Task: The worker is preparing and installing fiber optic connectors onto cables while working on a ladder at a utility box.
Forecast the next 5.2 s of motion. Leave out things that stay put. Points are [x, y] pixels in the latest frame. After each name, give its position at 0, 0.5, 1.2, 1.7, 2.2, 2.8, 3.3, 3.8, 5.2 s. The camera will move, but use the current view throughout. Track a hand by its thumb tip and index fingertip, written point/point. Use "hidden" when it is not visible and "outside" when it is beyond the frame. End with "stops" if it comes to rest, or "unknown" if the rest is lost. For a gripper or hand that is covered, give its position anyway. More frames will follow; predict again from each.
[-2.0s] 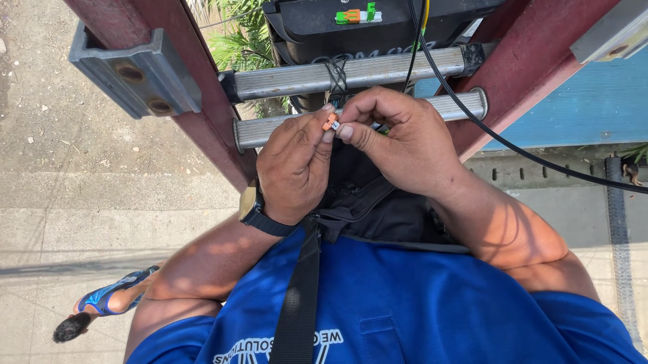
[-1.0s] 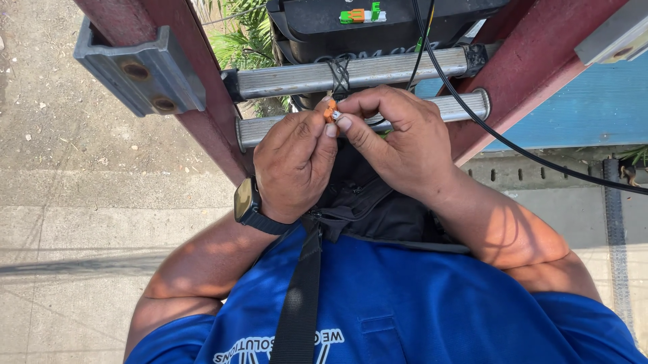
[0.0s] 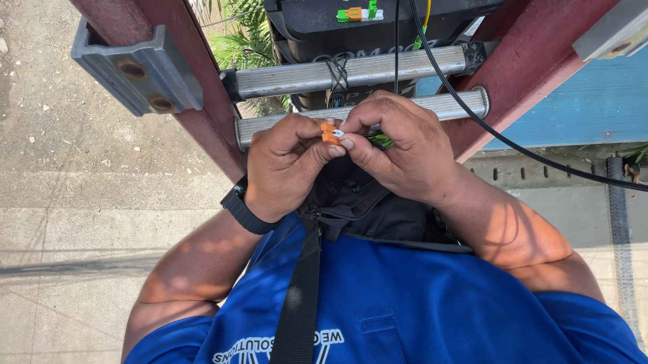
orange fiber stripping guide: [330, 133] [326, 138] [333, 141] [308, 111] [315, 93] [330, 60] [333, 68] [341, 71] [342, 121]
black fiber optic drop cable: [396, 63] [421, 66] [392, 53] [438, 67] [463, 67] [465, 28] outside [471, 13] [462, 54]
left hand: [338, 148]/[331, 135] [337, 143]/[329, 135] [339, 144]/[340, 128] [297, 114]/[302, 97] [313, 108]/[297, 79] [337, 75]/[310, 31] [344, 86]/[320, 62] [344, 87]/[332, 60] [332, 136]/[316, 135]
right hand: [340, 144]/[352, 127] [332, 148]/[339, 133] [341, 147]/[355, 122] [339, 140]/[341, 122] [350, 117]/[345, 111] [361, 82]/[353, 74] [364, 74]/[369, 39] [358, 85]/[358, 68] [386, 120]/[381, 98]

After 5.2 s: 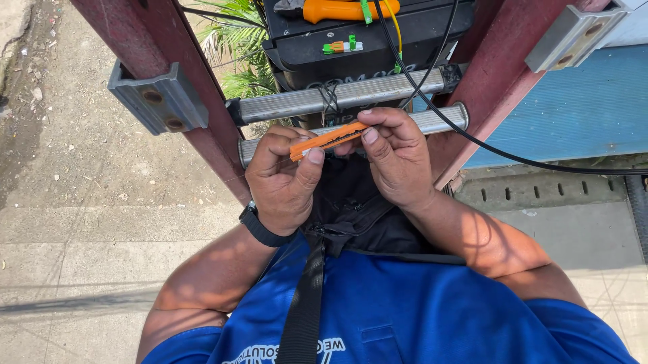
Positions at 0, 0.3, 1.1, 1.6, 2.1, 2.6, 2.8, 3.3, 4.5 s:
orange fiber stripping guide: [329, 140] [335, 138] [286, 157] [361, 113] [369, 120] [333, 140] [255, 116] [240, 114] [366, 165]
black fiber optic drop cable: [427, 77] [430, 73] [250, 60] [231, 72] [247, 62] [246, 54] [267, 48] [347, 104] [261, 124]
left hand: [320, 153]/[305, 152] [323, 156]/[309, 152] [312, 151]/[299, 120] [347, 117]/[357, 108] [362, 126]/[364, 115] [333, 138]/[323, 120] [269, 124]/[258, 94] [244, 129]/[250, 105] [368, 209]/[345, 185]
right hand: [369, 137]/[363, 119] [374, 130]/[401, 77] [376, 117]/[379, 81] [364, 133]/[370, 105] [368, 135]/[377, 120] [345, 172]/[359, 135] [345, 113]/[349, 79] [351, 116]/[353, 106] [377, 237]/[370, 189]

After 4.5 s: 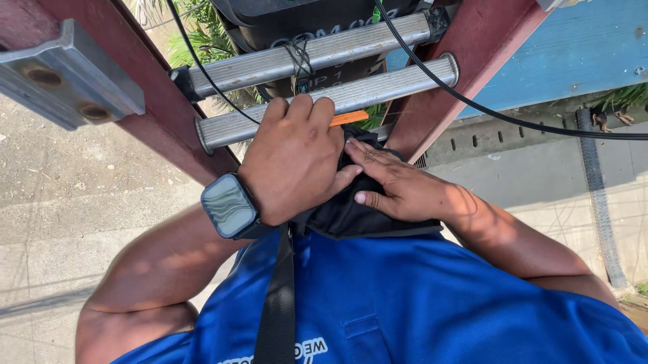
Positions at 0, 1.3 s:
orange fiber stripping guide: [340, 119] [335, 85]
black fiber optic drop cable: [208, 78] [166, 75]
left hand: [347, 169]/[318, 145] [341, 139]/[317, 121]
right hand: [359, 199]/[348, 147] [357, 169]/[350, 164]

